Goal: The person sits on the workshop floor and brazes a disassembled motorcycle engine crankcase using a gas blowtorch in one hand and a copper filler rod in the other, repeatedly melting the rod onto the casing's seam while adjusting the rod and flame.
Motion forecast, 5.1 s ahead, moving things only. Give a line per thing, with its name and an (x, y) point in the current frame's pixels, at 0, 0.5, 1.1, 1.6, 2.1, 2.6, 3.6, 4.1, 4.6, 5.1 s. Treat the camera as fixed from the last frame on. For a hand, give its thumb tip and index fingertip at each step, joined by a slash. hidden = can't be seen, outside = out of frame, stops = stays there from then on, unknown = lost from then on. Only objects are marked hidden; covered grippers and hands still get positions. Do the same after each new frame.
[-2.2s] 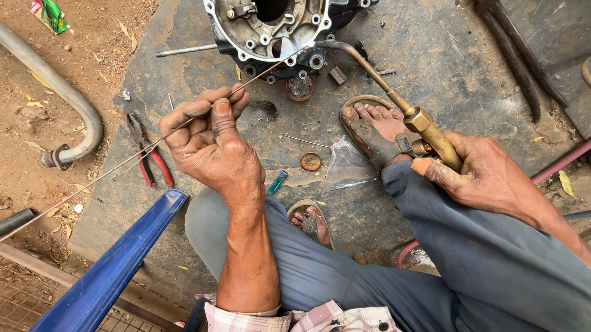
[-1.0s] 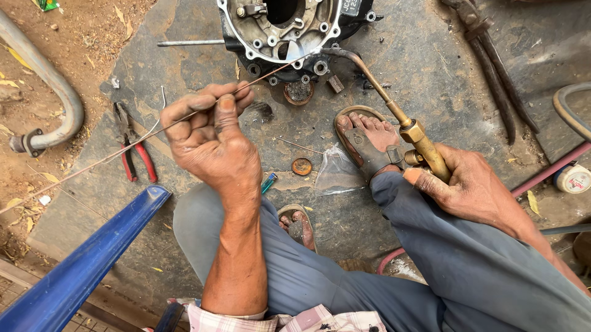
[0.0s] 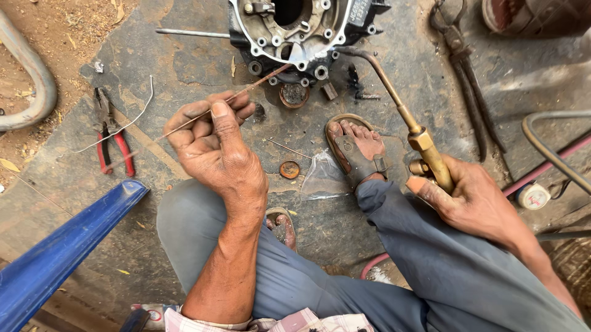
brass gas blowtorch: (420, 140) (455, 116) (449, 109) (448, 106) (447, 106) (448, 104) (444, 103) (445, 105) (441, 106) (439, 108)
long copper filler rod: (171, 133) (156, 123) (166, 116) (168, 114) (168, 111) (165, 110) (157, 109) stops
left hand: (220, 106)/(204, 107) (226, 90)/(211, 92) (234, 85)/(220, 91) (233, 85)/(218, 88) (233, 84)/(219, 87) (230, 82)/(215, 88) stops
right hand: (410, 185)/(416, 169) (455, 171)/(477, 175) (448, 165)/(478, 169) (451, 163)/(474, 165) (450, 162)/(473, 165) (449, 160)/(468, 161) (443, 159)/(456, 156) (445, 160)/(456, 151) (445, 161)/(451, 153) (441, 164)/(452, 153)

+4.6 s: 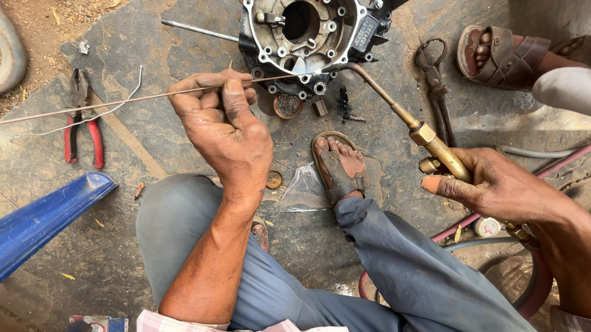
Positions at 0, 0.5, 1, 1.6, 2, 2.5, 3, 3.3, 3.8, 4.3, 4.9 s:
long copper filler rod: (155, 96) (154, 95) (156, 96) (163, 91) (161, 92) (161, 91) (162, 91) (163, 88) (166, 90) (157, 96) (160, 100)
right hand: (423, 185)/(426, 178) (419, 187)/(427, 179) (420, 188)/(427, 177) (426, 191)/(433, 178) (430, 190)/(433, 177) (428, 192)/(436, 180) (418, 175)/(430, 184) stops

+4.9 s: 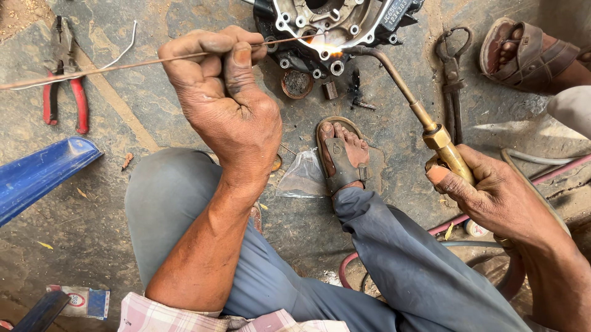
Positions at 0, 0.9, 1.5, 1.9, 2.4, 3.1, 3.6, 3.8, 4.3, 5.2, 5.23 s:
brass gas blowtorch: (436, 137) (433, 137) (429, 140) (423, 141) (422, 143) (420, 141) (414, 142) (412, 141) stops
long copper filler rod: (161, 61) (172, 55) (169, 58) (164, 57) (164, 56) (167, 57) (167, 59) (165, 58) (160, 61) stops
right hand: (427, 173)/(440, 181) (427, 174)/(435, 180) (421, 190)/(426, 176) (416, 190)/(425, 178) (414, 192)/(425, 178) (413, 190)/(421, 176) (408, 190)/(417, 181) (408, 190)/(416, 181) (406, 191)/(415, 178) stops

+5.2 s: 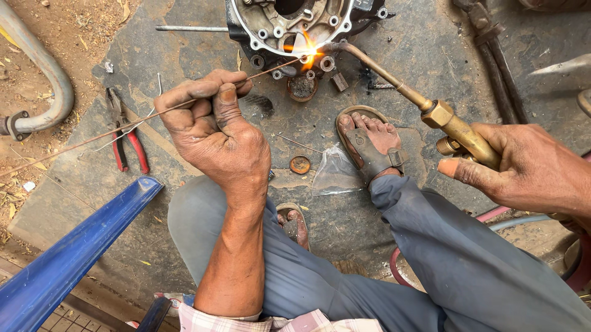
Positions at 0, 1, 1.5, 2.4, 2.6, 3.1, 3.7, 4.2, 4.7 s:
brass gas blowtorch: (438, 114) (439, 115) (438, 116) (437, 118) (440, 119) (450, 128) (439, 132) (442, 123) (435, 131)
long copper filler rod: (153, 115) (148, 122) (143, 126) (157, 129) (166, 160) (179, 152) (162, 207) (130, 202) (156, 173)
left hand: (227, 83)/(211, 91) (224, 87)/(206, 92) (216, 88)/(196, 93) (224, 91)/(206, 96) (207, 99)/(192, 110) (233, 116)/(213, 118) (228, 152)/(209, 157) (221, 123)/(206, 122) (237, 109)/(219, 109)
right hand: (440, 172)/(452, 153) (439, 173)/(452, 157) (438, 172)/(451, 158) (438, 175)/(454, 161) (439, 176)/(451, 157) (441, 181)/(453, 164) (430, 180)/(436, 162) (426, 176)/(434, 161) (427, 167)/(429, 159)

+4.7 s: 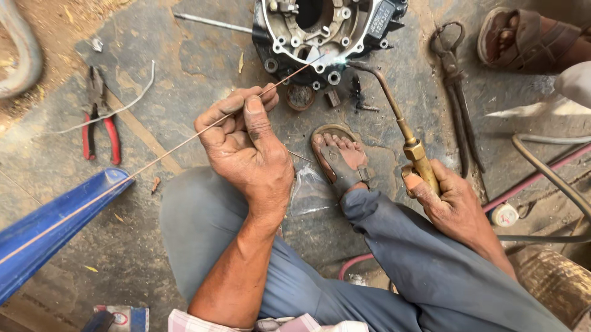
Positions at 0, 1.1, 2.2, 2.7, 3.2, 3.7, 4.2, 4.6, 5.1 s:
brass gas blowtorch: (415, 150) (415, 153) (414, 154) (412, 154) (407, 156) (402, 157) (400, 157) (396, 156) (394, 157)
long copper filler rod: (164, 155) (181, 145) (180, 139) (171, 141) (170, 140) (170, 145) (164, 150) (167, 158) (171, 156)
left hand: (256, 103)/(239, 100) (264, 102)/(249, 103) (256, 103)/(244, 106) (254, 102)/(239, 101) (250, 102)/(234, 103) (249, 104)/(232, 104) (246, 106)/(227, 107) (256, 106)/(241, 109) (252, 106)/(233, 109)
right hand: (407, 180)/(406, 175) (408, 182)/(410, 183) (405, 184)/(408, 178) (404, 183)/(409, 183) (403, 185)/(411, 186) (401, 185)/(405, 187) (395, 184)/(404, 187) (394, 183)/(403, 189) (394, 186)/(400, 186)

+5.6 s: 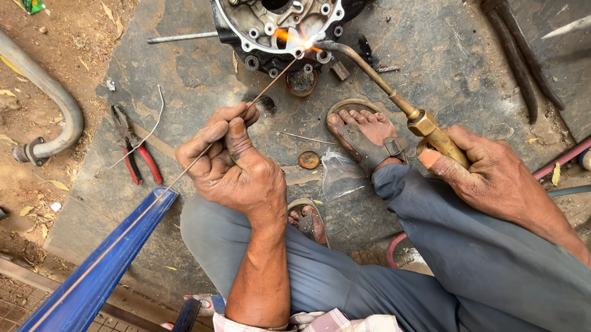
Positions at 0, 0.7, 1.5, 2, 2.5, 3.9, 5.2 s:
brass gas blowtorch: (422, 124) (424, 125) (423, 124) (422, 125) (422, 124) (424, 123) (380, 132)
long copper filler rod: (166, 190) (168, 188) (168, 190) (170, 195) (171, 196) (168, 198) (110, 236)
left hand: (235, 119)/(217, 128) (234, 120)/(216, 129) (234, 120)/(215, 129) (236, 119)/(219, 131) (241, 119)/(221, 131) (241, 118)/(223, 129) (174, 162)/(160, 171)
right hand: (422, 159)/(439, 159) (421, 160)/(444, 165) (422, 161)/(443, 165) (421, 160)/(440, 162) (420, 160)/(435, 156) (422, 157)/(434, 155) (385, 166)/(398, 158)

